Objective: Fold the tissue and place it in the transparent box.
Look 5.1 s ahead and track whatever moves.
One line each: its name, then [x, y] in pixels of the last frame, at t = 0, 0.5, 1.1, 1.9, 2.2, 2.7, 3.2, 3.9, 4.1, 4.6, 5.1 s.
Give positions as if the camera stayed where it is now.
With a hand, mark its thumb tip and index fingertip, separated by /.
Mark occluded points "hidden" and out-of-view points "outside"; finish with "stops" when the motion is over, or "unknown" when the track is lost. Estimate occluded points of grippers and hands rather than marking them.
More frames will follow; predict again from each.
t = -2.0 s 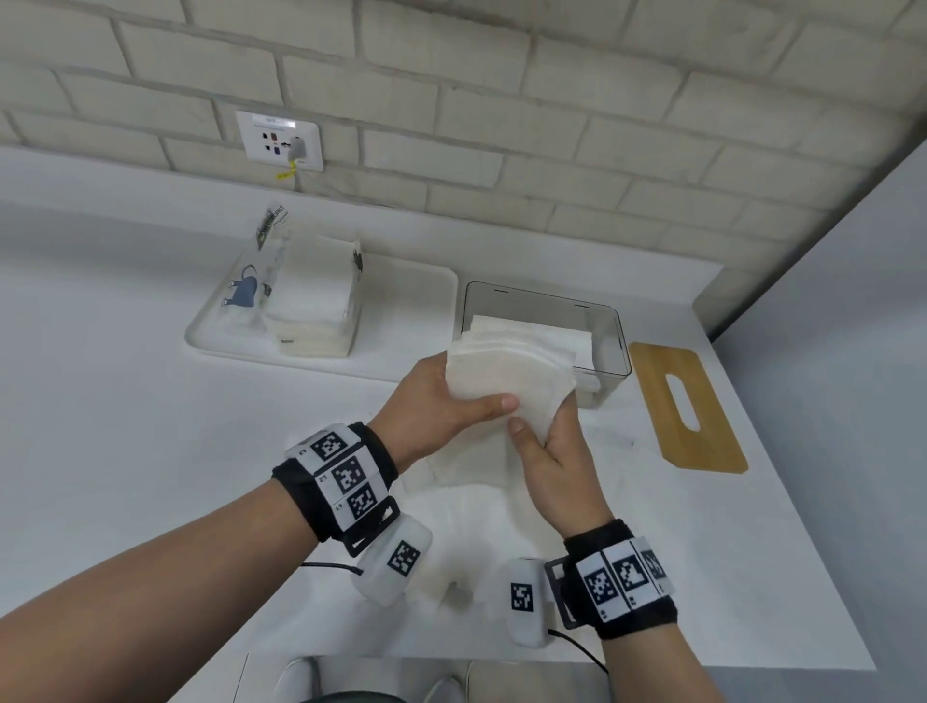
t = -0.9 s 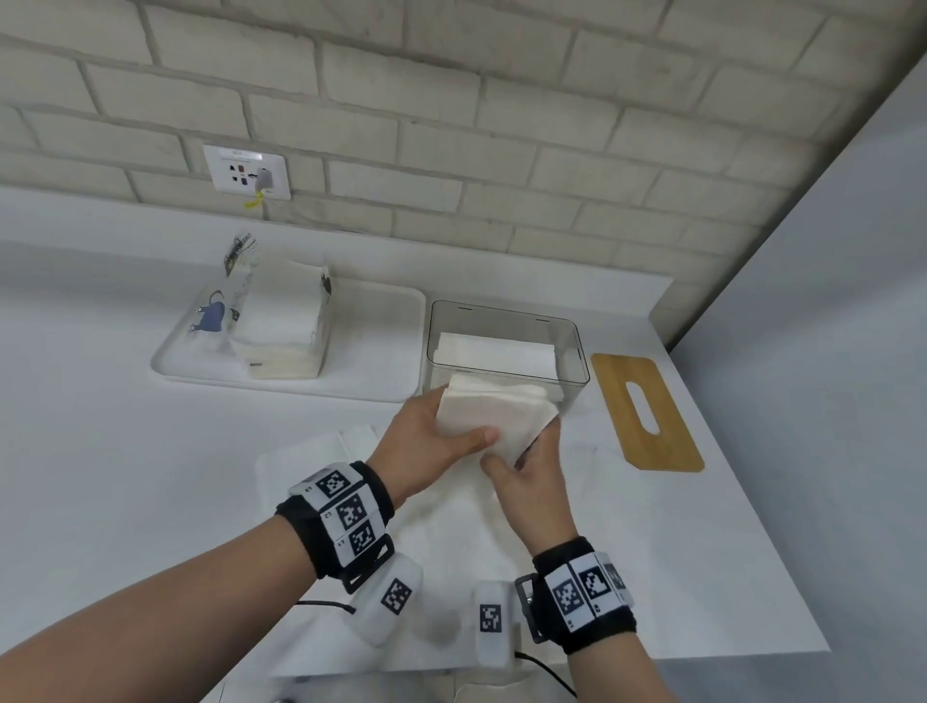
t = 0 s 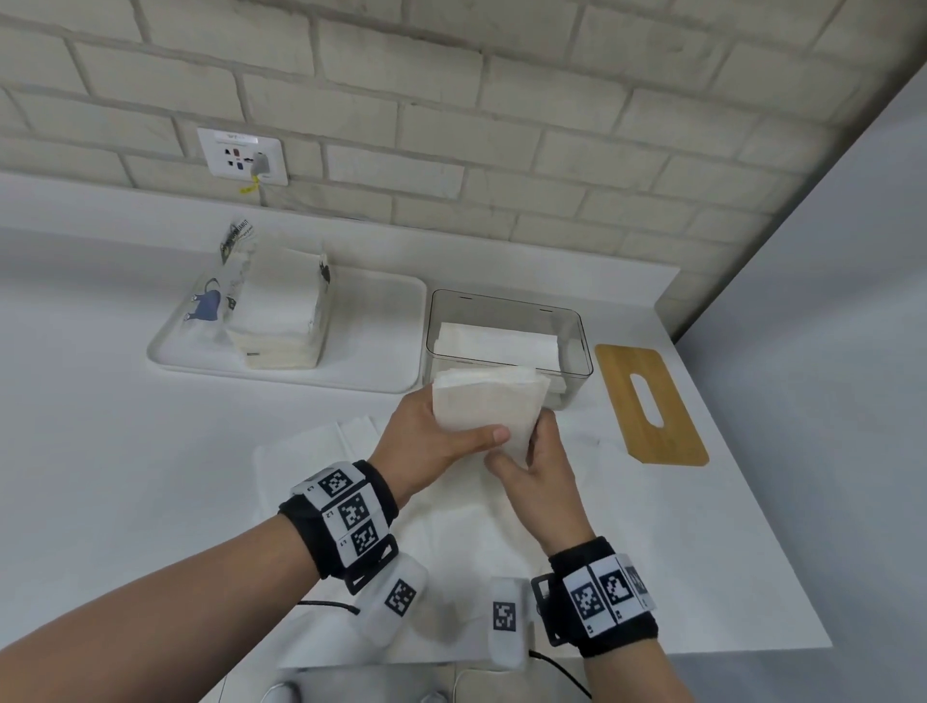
white tissue stack: [488, 407] [489, 428] [482, 442] [484, 459] [489, 464] [526, 394] [501, 413] [501, 443] [506, 439] [487, 416] [562, 290]
left hand: [504, 432]/[490, 389] [501, 426]/[492, 401] [446, 432]/[450, 417] [433, 438]/[441, 427] [449, 460]/[456, 435] [500, 412]/[507, 411] [492, 416]/[489, 420] [481, 354]/[492, 367] [474, 353]/[494, 369] [442, 327]/[461, 336] [343, 450]/[344, 426]
right hand: [492, 449]/[509, 413] [491, 467]/[493, 421] [534, 454]/[522, 429] [536, 460]/[522, 440] [527, 467]/[515, 454] [531, 394]/[551, 353] [536, 359]/[525, 323] [536, 375]/[533, 345] [538, 362]/[548, 327] [500, 420]/[499, 400] [583, 288]/[572, 281]

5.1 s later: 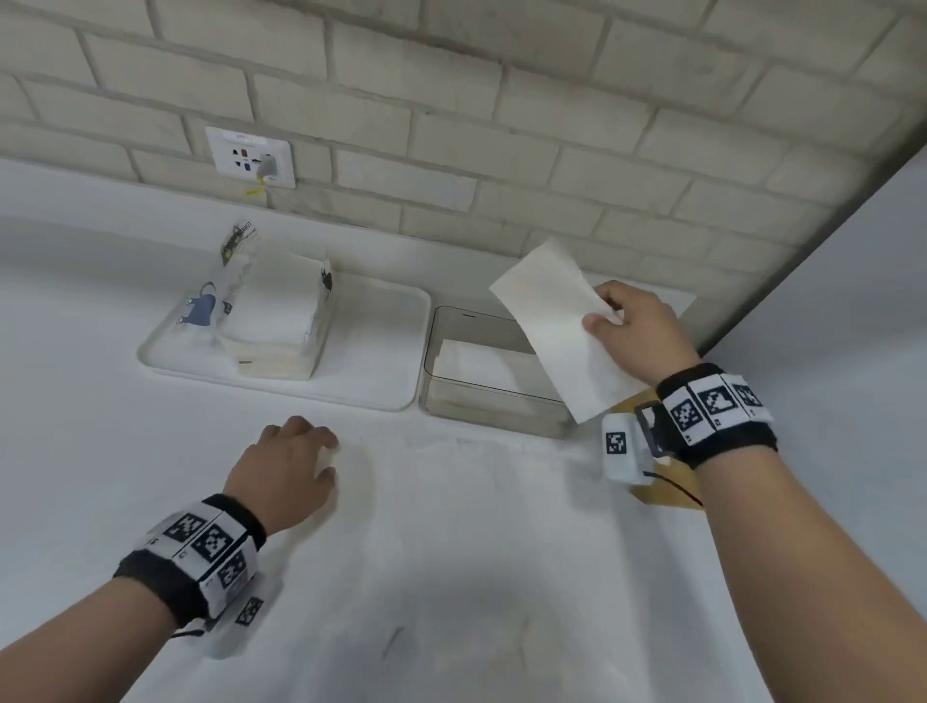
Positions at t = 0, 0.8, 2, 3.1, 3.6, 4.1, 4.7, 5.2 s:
white tissue stack: [566, 330] [489, 368] [464, 370] stops
white tissue stack: hidden [331, 499] [313, 453] [263, 406] [347, 433] [332, 425] [211, 391] [151, 400]
left hand: [330, 469]/[333, 442] [311, 480]/[299, 441] [311, 392]/[328, 388] [256, 344]/[277, 345] [310, 351]/[338, 370] [329, 400]/[309, 331] [196, 336]/[203, 350] [134, 345]/[141, 364]
right hand: [592, 316]/[581, 308] [516, 352]/[495, 356] [462, 478]/[473, 459] [432, 409]/[432, 387] [383, 368]/[384, 347] [351, 374]/[381, 301] [344, 453]/[361, 450] [340, 468]/[339, 461]

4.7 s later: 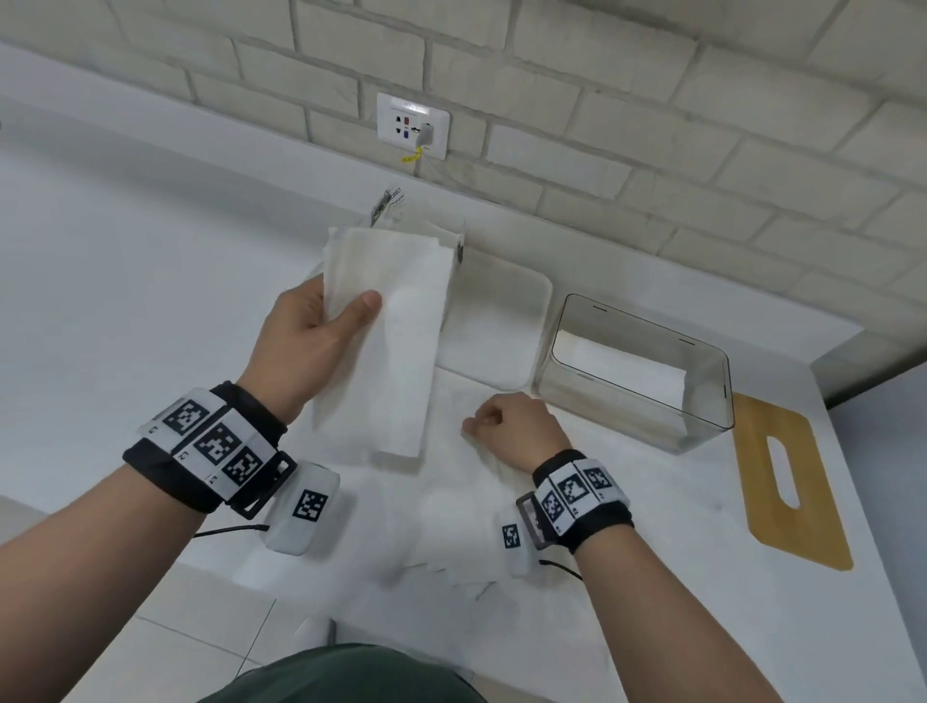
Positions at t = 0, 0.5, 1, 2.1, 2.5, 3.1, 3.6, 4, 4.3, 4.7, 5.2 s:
white tissue stack: [382, 342] [331, 341] [323, 341] [315, 351] [329, 353] [426, 378] [485, 391] [556, 375] [548, 417] [557, 421] [563, 434]
white tissue sheet: [456, 500] [456, 500] [456, 500] [440, 481] [450, 481] [466, 397] hidden hidden hidden hidden hidden
left hand: [373, 290]/[377, 303] [322, 289]/[324, 308] [314, 292]/[318, 305] [307, 299]/[309, 316] [325, 304]/[329, 316] [438, 334]/[446, 352] [468, 368]/[473, 345] [526, 379]/[536, 360] [545, 414]/[547, 393] [563, 430]/[561, 399] [562, 423]/[564, 397]
right hand: [462, 422]/[475, 423] [455, 436]/[456, 429] [469, 420]/[478, 411] [448, 426]/[440, 406] [466, 412]/[459, 409] [519, 343]/[513, 313] [524, 327]/[563, 296] [550, 402]/[570, 355] [548, 455]/[550, 417] [558, 450]/[581, 406] [567, 462]/[586, 411]

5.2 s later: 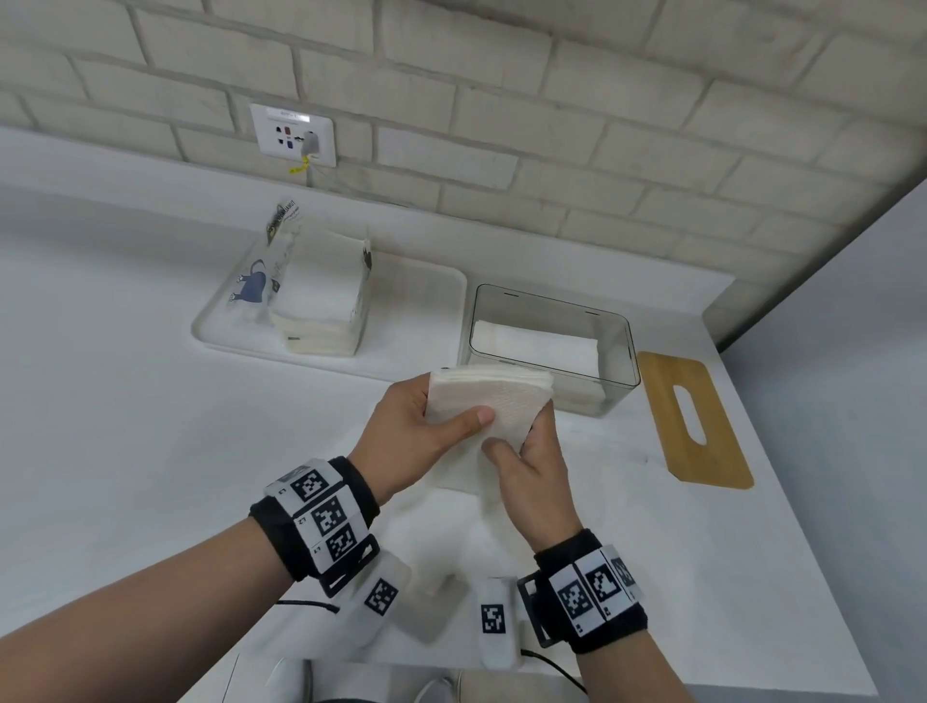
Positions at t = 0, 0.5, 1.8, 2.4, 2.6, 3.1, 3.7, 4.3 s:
white tissue stack: [487, 420] [485, 422] [487, 450] [490, 425] [487, 430] [484, 416] [594, 329] [535, 334]
left hand: [482, 411]/[482, 386] [471, 394]/[465, 356] [454, 453]/[462, 405] [476, 417]/[489, 404] [471, 436]/[479, 420] [479, 429]/[483, 424] [401, 449]/[393, 429] [395, 457]/[381, 422]
right hand: [496, 446]/[504, 394] [519, 433]/[513, 405] [536, 464]/[515, 446] [508, 418]/[524, 390] [494, 449]/[505, 412] [487, 441]/[497, 409] [618, 324]/[629, 307] [553, 320]/[543, 311]

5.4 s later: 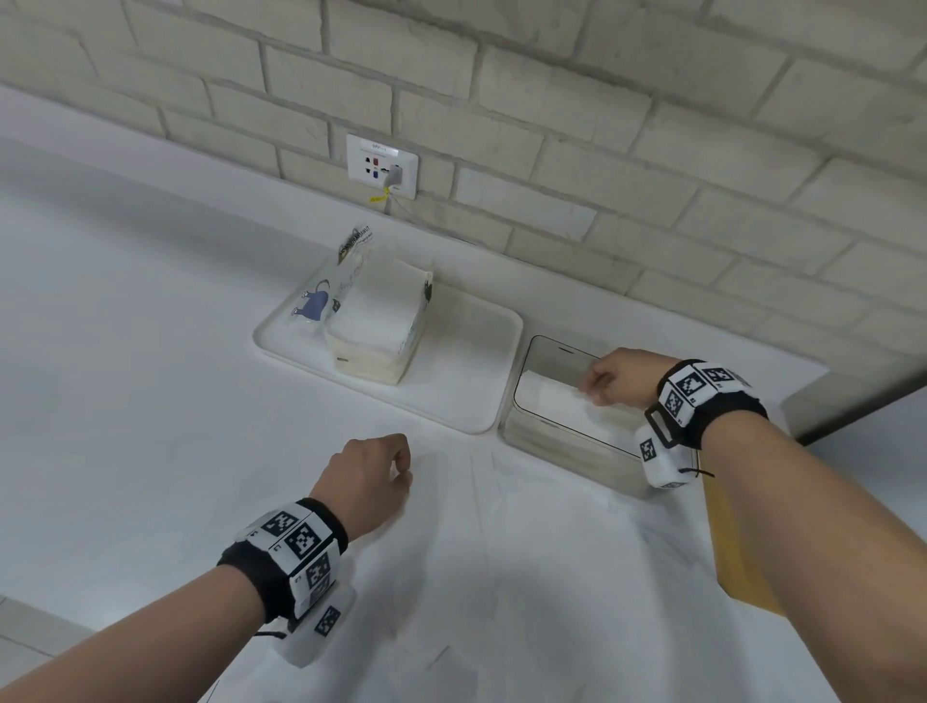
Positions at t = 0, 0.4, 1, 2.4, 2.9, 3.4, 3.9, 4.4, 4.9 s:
white tissue stack: hidden [408, 552] [417, 491] [474, 505] [399, 432] [384, 428] [365, 415] [285, 390] [229, 396]
white tissue sheet: hidden hidden hidden hidden hidden [595, 581] [511, 530] [405, 578] [388, 576]
left hand: [404, 470]/[401, 471] [405, 472]/[400, 473] [398, 425]/[401, 414] [479, 457]/[489, 443] [390, 387]/[412, 376] [377, 383]/[394, 372] [354, 370]/[370, 359] [266, 344]/[285, 324] [212, 353]/[231, 333]
right hand: [602, 399]/[585, 393] [590, 419]/[572, 413] [588, 572]/[619, 545] [546, 448]/[546, 454] [609, 532]/[629, 511] [610, 510]/[611, 501] [571, 469]/[566, 461] [408, 493]/[400, 477] [381, 489]/[380, 481]

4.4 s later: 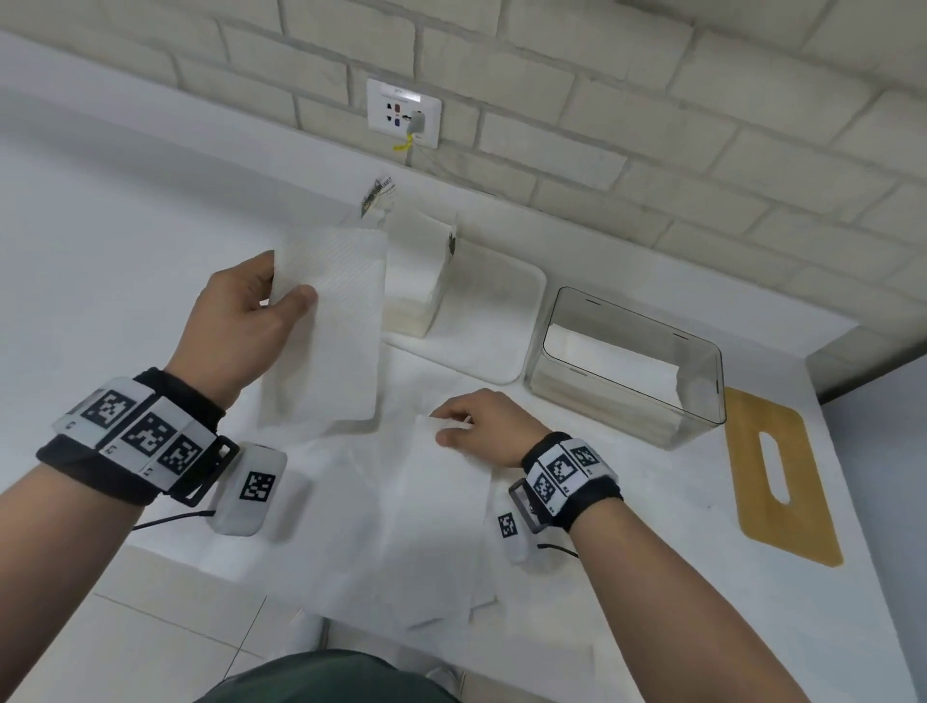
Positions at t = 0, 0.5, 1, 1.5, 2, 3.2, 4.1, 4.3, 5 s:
white tissue stack: [327, 328] [272, 335] [312, 334] [313, 344] [321, 348] [322, 353] [395, 331] [375, 372] [410, 401]
white tissue sheet: [439, 515] [423, 512] [437, 487] [437, 487] [437, 487] [429, 478] [446, 390] [428, 406] [463, 397]
left hand: [305, 285]/[322, 265] [252, 294]/[269, 275] [294, 295]/[311, 274] [296, 304]/[315, 285] [309, 306]/[329, 290] [314, 313]/[329, 295] [392, 321]/[399, 329] [421, 339]/[435, 339] [460, 384]/[452, 343]
right hand: [439, 436]/[431, 422] [413, 434]/[412, 425] [479, 433]/[479, 404] [483, 422]/[479, 405] [482, 420]/[486, 401] [477, 404]/[479, 406] [512, 303]/[523, 292] [504, 304]/[514, 292] [474, 322]/[486, 319]

